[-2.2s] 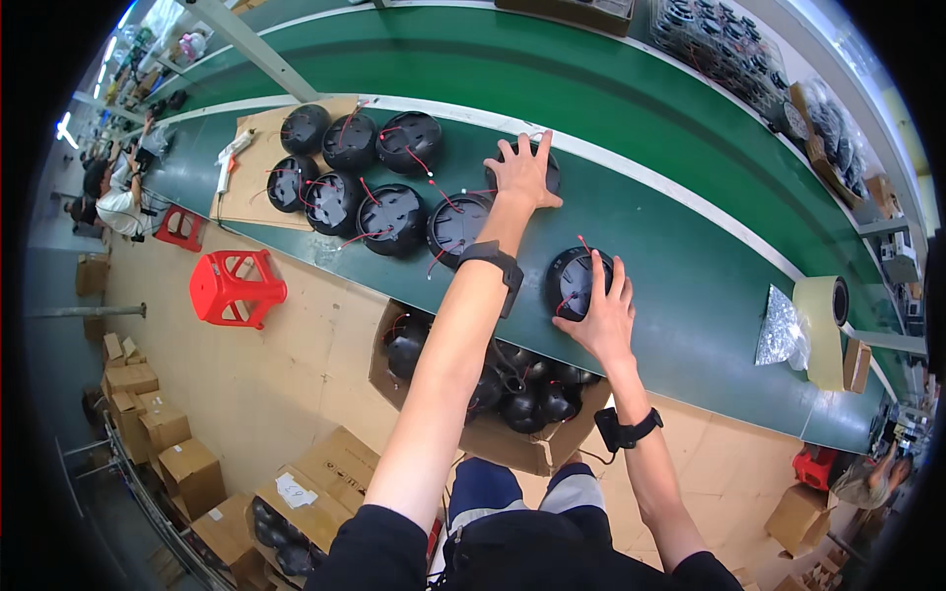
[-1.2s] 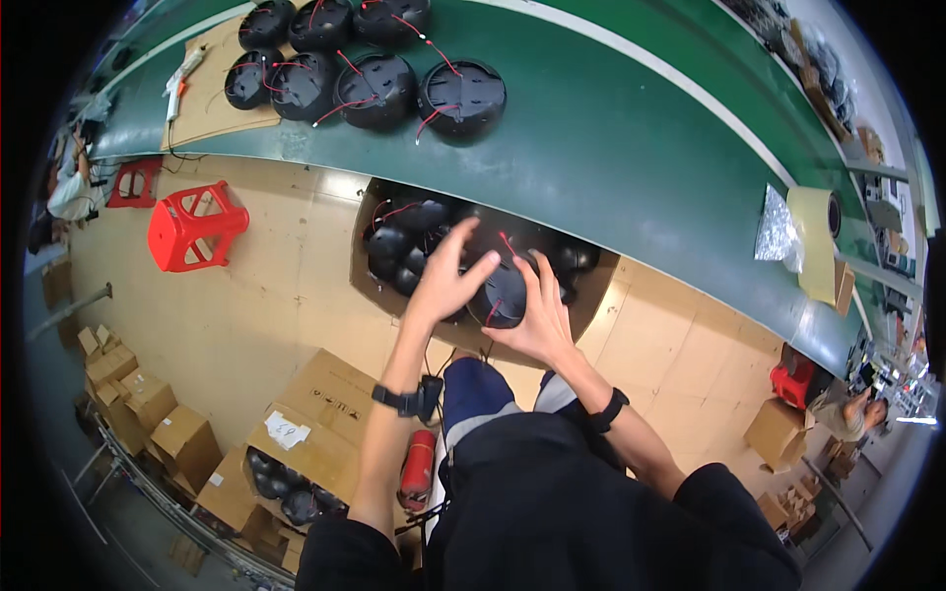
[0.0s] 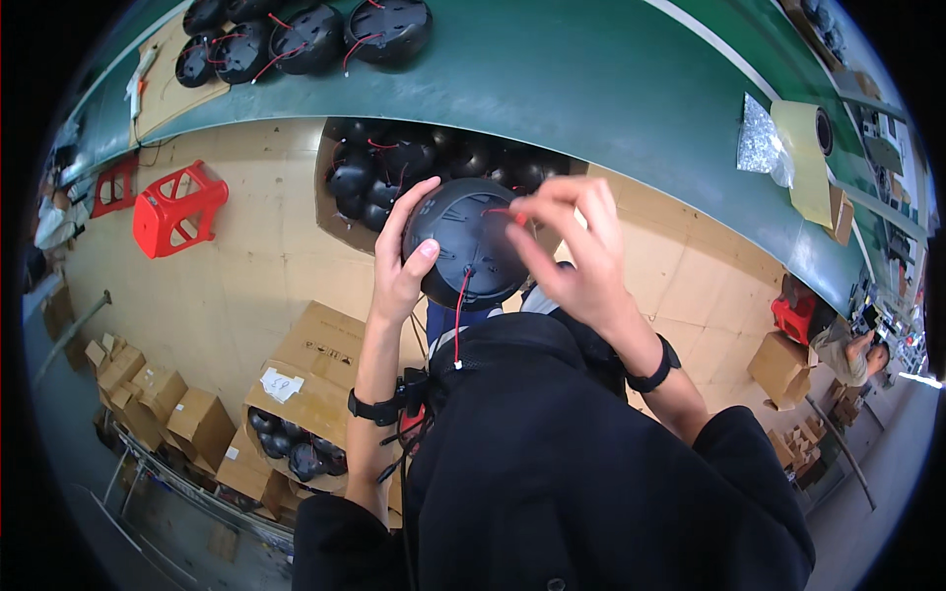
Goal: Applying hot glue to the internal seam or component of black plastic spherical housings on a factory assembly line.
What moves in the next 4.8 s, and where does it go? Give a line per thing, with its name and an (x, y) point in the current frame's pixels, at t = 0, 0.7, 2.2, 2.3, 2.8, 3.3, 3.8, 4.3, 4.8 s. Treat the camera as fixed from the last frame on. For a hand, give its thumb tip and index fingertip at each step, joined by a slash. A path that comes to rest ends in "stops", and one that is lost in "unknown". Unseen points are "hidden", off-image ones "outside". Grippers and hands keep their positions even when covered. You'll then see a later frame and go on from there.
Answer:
black spherical housing with red wires: (467, 244) (469, 213) hidden hidden hidden hidden hidden hidden hidden
black spherical housing with red wires: (307, 38) (307, 38) (307, 38) (307, 38) (307, 38) (307, 38) (312, 46) (403, 119) (505, 202)
left hand: (434, 244)/(434, 182) (465, 189)/(444, 173) (483, 274)/(501, 243) (461, 226)/(462, 216) (293, 57)/(268, 58) (272, 47)/(267, 47) (292, 30)/(282, 34) (411, 162)/(401, 85) (522, 212)/(516, 164)
right hand: (514, 234)/(515, 219) (595, 104)/(604, 81) (589, 109)/(599, 83) stops

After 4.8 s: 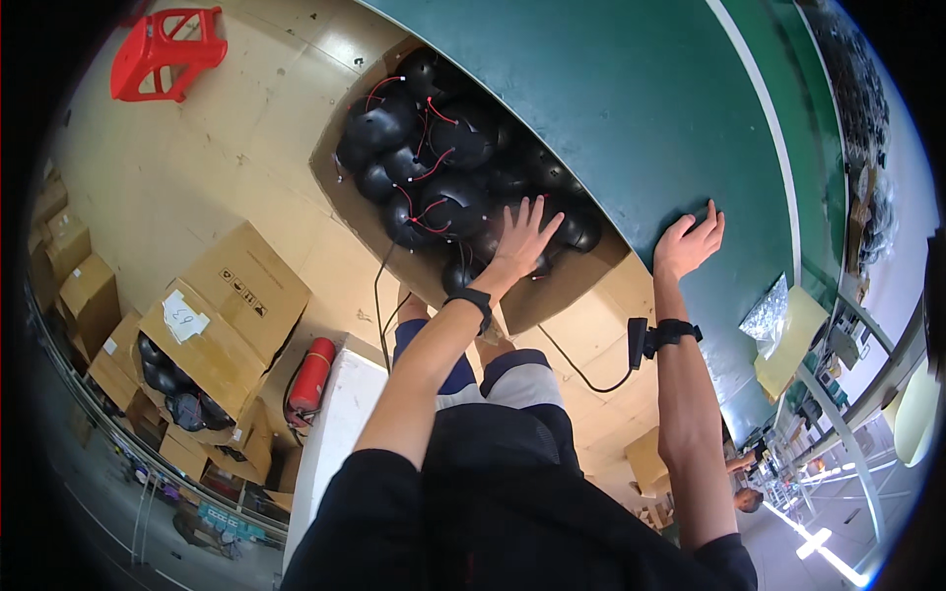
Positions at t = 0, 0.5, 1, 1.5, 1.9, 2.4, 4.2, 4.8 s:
black spherical housing with red wires: outside outside outside outside (520, 281) (513, 187) hidden hidden
black spherical housing with red wires: outside outside outside outside outside outside (478, 96) (372, 190)
left hand: (534, 261)/(560, 213) outside outside outside (489, 305)/(544, 221) (522, 201)/(546, 164) (460, 156)/(428, 41) (380, 229)/(354, 157)
right hand: (691, 217)/(711, 201) (673, 222)/(696, 206) (664, 226)/(688, 210) (669, 225)/(693, 209) (676, 222)/(698, 206) stops

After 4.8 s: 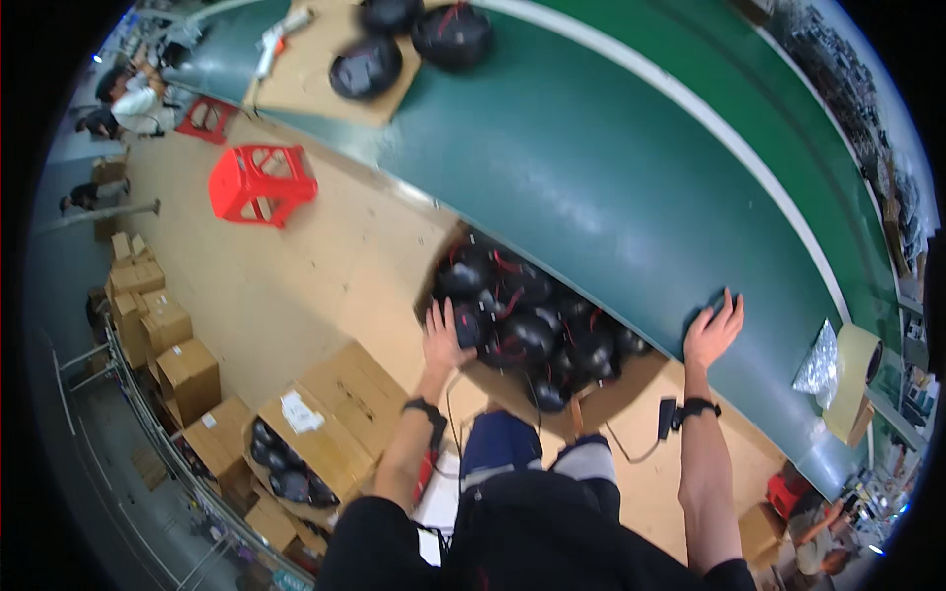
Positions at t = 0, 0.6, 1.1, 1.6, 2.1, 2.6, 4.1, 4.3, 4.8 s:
black spherical housing with red wires: (452, 35) (452, 35) (612, 113) (679, 190) (673, 187) (573, 393) (576, 327) stops
black spherical housing with red wires: (365, 68) (368, 68) (364, 69) (364, 69) (364, 69) (364, 69) (363, 79) (366, 77) (502, 341)
left hand: (473, 354)/(446, 298) (388, 60)/(355, 29) (606, 150)/(591, 76) (659, 178)/(657, 168) (672, 198)/(683, 136) (559, 413)/(591, 355) (352, 60)/(343, 56) (378, 73)/(342, 40) (499, 372)/(512, 298)
right hand: (713, 310)/(730, 290) (703, 318)/(721, 297) (700, 318)/(718, 299) (694, 314)/(714, 294) (696, 311)/(716, 292) (702, 308)/(720, 289) (707, 322)/(725, 300) (708, 320)/(726, 299) (708, 312)/(725, 292)

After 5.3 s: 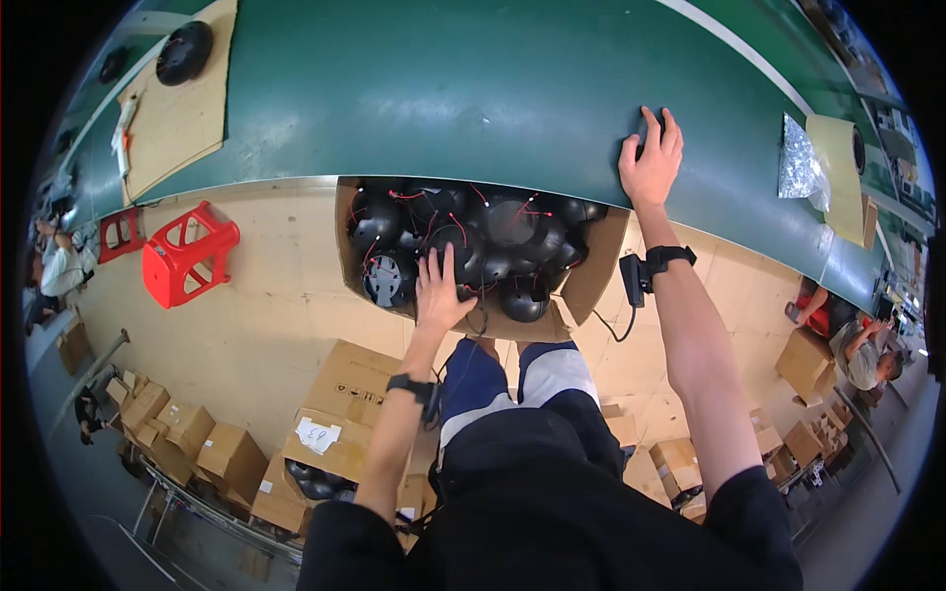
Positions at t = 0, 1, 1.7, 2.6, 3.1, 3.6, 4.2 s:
black spherical housing with red wires: (451, 256) (472, 249) (472, 249) hidden hidden hidden hidden
white hot glue gun: (123, 126) (123, 126) (123, 126) (123, 126) (123, 126) (128, 127) (115, 143)
left hand: (468, 297)/(440, 244) (283, 414)/(283, 406) (312, 390)/(314, 379) (338, 487)/(353, 446) (147, 395)/(145, 360) (86, 225)/(94, 214) (156, 30)/(167, 18)
right hand: (636, 135)/(645, 108) (590, 377)/(581, 376) (573, 360)/(563, 367) (326, 479)/(307, 460) unknown

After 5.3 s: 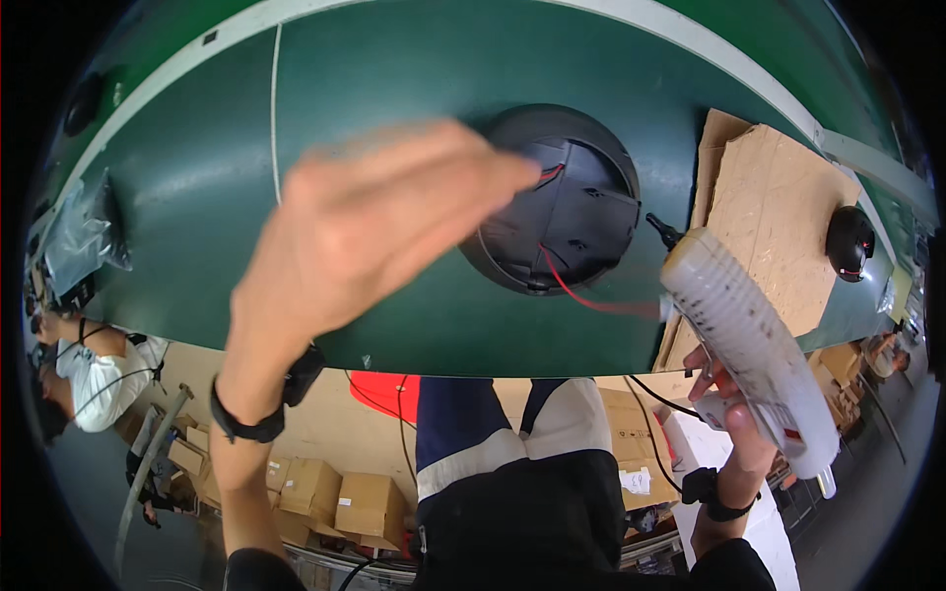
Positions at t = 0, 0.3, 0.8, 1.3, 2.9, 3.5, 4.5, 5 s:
black spherical housing with red wires: (548, 199) (528, 187) (533, 187) (528, 188) (534, 189) (532, 179) (540, 201) (537, 201)
white hot glue gun: (746, 347) (750, 338) (692, 332) (695, 333) (710, 356) (705, 346) (705, 380) (705, 376)
left hand: (484, 201)/(514, 170) (569, 100)/(588, 86) (593, 91)/(602, 85) (605, 90)/(599, 90) (506, 112)/(537, 98) (502, 257)/(523, 210) (514, 345)/(517, 314) (512, 361)/(514, 320)
right hand: (728, 413)/(710, 364) (712, 402)/(719, 367) (668, 393)/(681, 352) (671, 401)/(681, 352) (671, 410)/(717, 366) (671, 395)/(693, 366) (673, 412)/(707, 373) (671, 419)/(711, 377)

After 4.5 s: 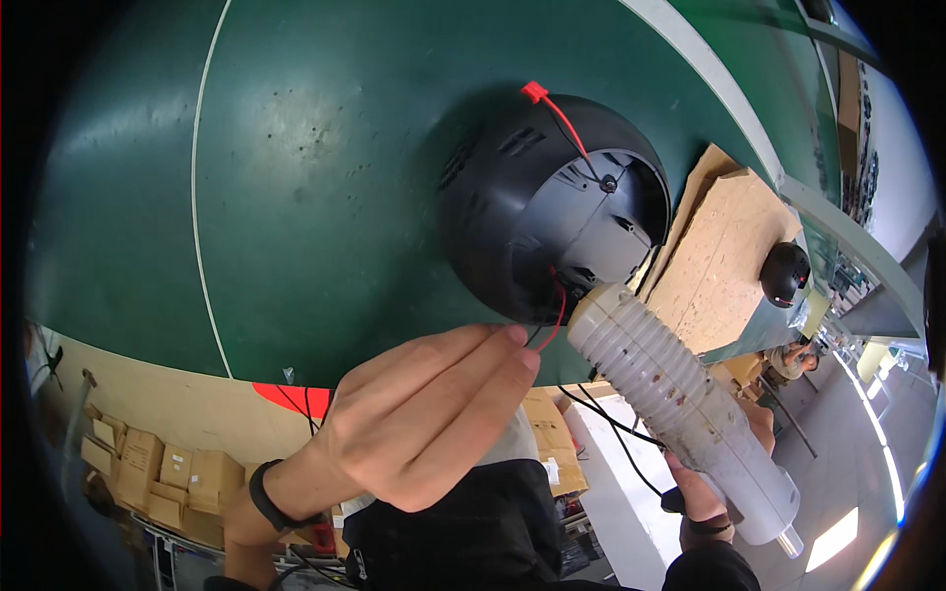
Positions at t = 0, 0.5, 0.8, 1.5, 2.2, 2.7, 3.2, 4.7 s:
black spherical housing with red wires: (553, 210) (553, 210) (553, 210) (553, 211) (556, 213) (554, 214) (568, 212) (753, 312)
white hot glue gun: (683, 409) (685, 406) (690, 402) (675, 410) (647, 431) (646, 435) (596, 419) (699, 430)
left hand: (494, 377)/(513, 347) (492, 396)/(510, 355) (475, 385)/(506, 358) (496, 261)/(522, 217) (509, 203)/(520, 104) (514, 204)/(522, 111) (505, 195)/(502, 108) (714, 251)/(720, 225)
right hand: (640, 434)/(671, 396) (640, 443)/(676, 400) (633, 446)/(674, 402) (629, 452)/(676, 408) (589, 486)/(634, 422) (586, 443)/(609, 424) (570, 446)/(585, 417) (696, 434)/(699, 418)

